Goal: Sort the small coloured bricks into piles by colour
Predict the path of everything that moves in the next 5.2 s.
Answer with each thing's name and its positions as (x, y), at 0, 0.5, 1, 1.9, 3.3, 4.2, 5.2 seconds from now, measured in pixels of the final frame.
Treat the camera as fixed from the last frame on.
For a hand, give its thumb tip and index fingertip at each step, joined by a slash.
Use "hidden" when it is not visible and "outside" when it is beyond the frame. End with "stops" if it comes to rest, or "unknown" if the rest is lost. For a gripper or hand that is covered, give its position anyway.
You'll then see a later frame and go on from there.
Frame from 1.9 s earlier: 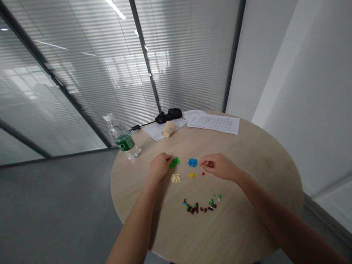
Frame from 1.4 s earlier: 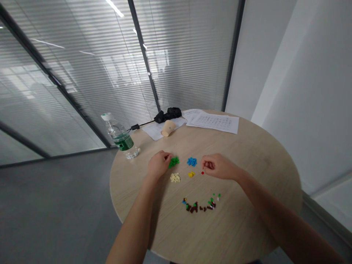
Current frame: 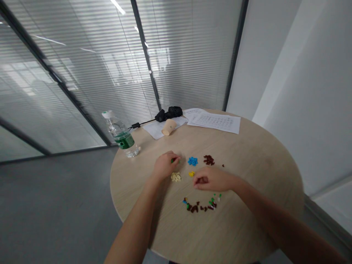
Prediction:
left hand: (179, 159)/(180, 162) (196, 165)/(195, 172) (169, 156)/(169, 159) (174, 159)/(172, 162) (174, 154)/(175, 155) (174, 157)/(174, 157) (196, 163)/(196, 169)
right hand: (195, 188)/(194, 190) (195, 164)/(195, 166) (199, 163)/(195, 164) (215, 199)/(209, 201) (201, 165)/(198, 165) (216, 197)/(214, 195) (198, 165)/(194, 165)

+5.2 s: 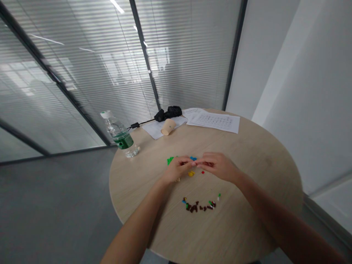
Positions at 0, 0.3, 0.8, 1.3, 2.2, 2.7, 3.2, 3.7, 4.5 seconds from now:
left hand: (196, 163)/(196, 168) (174, 156)/(174, 158) (173, 158)/(173, 158) (176, 155)/(177, 158) (197, 170)/(198, 174) (194, 169)/(196, 170) (172, 158)/(172, 159) (173, 158)/(172, 159) (195, 168)/(195, 173)
right hand: (198, 165)/(194, 165) (210, 186)/(208, 184) (223, 196)/(217, 195) (219, 192)/(216, 194) (196, 170)/(197, 172) (200, 171)/(200, 170) (216, 202)/(212, 200) (213, 192)/(211, 194) (195, 169)/(196, 170)

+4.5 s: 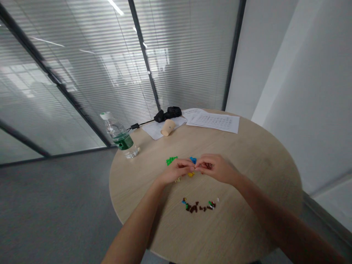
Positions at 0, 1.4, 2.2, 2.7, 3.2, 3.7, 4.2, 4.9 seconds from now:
blue brick: (184, 202) (184, 202) (184, 202) (184, 202) (184, 202) (184, 202) (190, 162) hidden
left hand: (195, 168)/(195, 174) (178, 158)/(178, 160) (184, 160)/(185, 162) (187, 173)/(190, 173) (183, 203)/(188, 202) (182, 205)/(185, 205) (188, 165)/(189, 166) (189, 161)/(189, 160)
right hand: (195, 169)/(196, 170) (188, 196)/(183, 197) (189, 202)/(187, 202) (195, 179)/(193, 179) (211, 158)/(210, 159) (210, 157)/(208, 158) (205, 159)/(204, 160) (193, 188)/(188, 190)

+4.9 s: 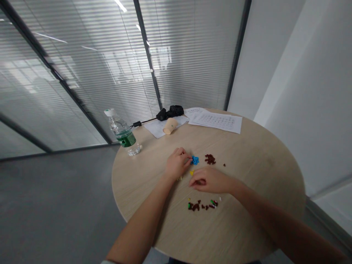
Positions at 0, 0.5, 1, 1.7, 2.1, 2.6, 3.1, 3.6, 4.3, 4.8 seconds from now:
small yellow brick: (190, 199) (189, 200) (195, 170) (194, 170) hidden hidden hidden hidden hidden hidden
green brick: (190, 205) (190, 205) (190, 205) (190, 205) (189, 205) hidden hidden hidden (173, 158) hidden
left hand: (191, 160)/(191, 159) (189, 157)/(189, 157) (189, 159)/(190, 159) (186, 201)/(191, 203) (187, 211)/(189, 211) (189, 201)/(191, 204) (192, 164)/(193, 165) (195, 165)/(195, 164) (172, 157)/(173, 157) (174, 155)/(174, 156)
right hand: (195, 187)/(190, 189) (189, 202)/(187, 203) (196, 170)/(195, 171) (195, 169)/(193, 170) (195, 171)/(192, 172) (195, 171)/(192, 172) (195, 165)/(192, 168) (195, 162)/(195, 167) (195, 187)/(191, 187) (190, 202)/(186, 205)

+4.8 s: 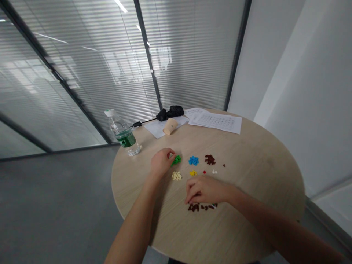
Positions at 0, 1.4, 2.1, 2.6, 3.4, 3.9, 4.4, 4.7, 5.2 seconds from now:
small brown brick: (199, 201) (199, 201) (199, 201) (199, 201) (199, 201) (198, 203) (198, 186) stops
left hand: (174, 155)/(174, 156) (194, 165)/(195, 169) (194, 165)/(194, 167) (196, 168)/(195, 172) (196, 205)/(204, 207) (197, 205)/(201, 209) (194, 166)/(196, 167) (196, 163)/(199, 163) (199, 175)/(202, 175)
right hand: (190, 203)/(185, 205) (195, 166)/(194, 167) (203, 155)/(201, 155) (197, 169)/(197, 169) (199, 177)/(197, 180) (198, 174)/(196, 176) (196, 169)/(194, 173) (196, 163)/(195, 169) (211, 156)/(209, 154)

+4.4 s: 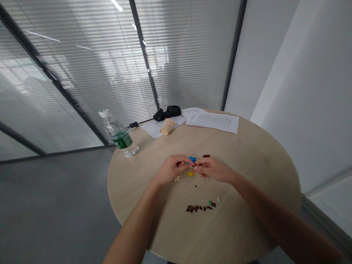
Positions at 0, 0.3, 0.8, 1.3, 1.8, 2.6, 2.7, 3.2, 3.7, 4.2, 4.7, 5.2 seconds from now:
brown brick: (201, 208) (201, 208) (201, 208) (201, 208) (201, 208) (201, 208) (201, 208) (201, 208) (200, 206) (196, 178) hidden hidden
left hand: (192, 166)/(194, 167) (194, 163)/(197, 163) (197, 175)/(200, 175) (197, 203)/(200, 204) (197, 213)/(200, 211) (199, 216)/(199, 211) (199, 216)/(199, 211) (198, 214)/(198, 212) (201, 213)/(199, 210) (195, 177)/(193, 178) (197, 169)/(197, 167) (198, 180)/(198, 181)
right hand: (194, 169)/(192, 173) (194, 163)/(193, 169) (209, 156)/(207, 154) (210, 157)/(208, 158) (209, 158)/(207, 159) (209, 156)/(208, 157) (208, 156)/(208, 157) (209, 156)/(208, 157) (208, 155)/(207, 155) (194, 178)/(193, 181) (207, 155)/(204, 154) (209, 158)/(207, 158)

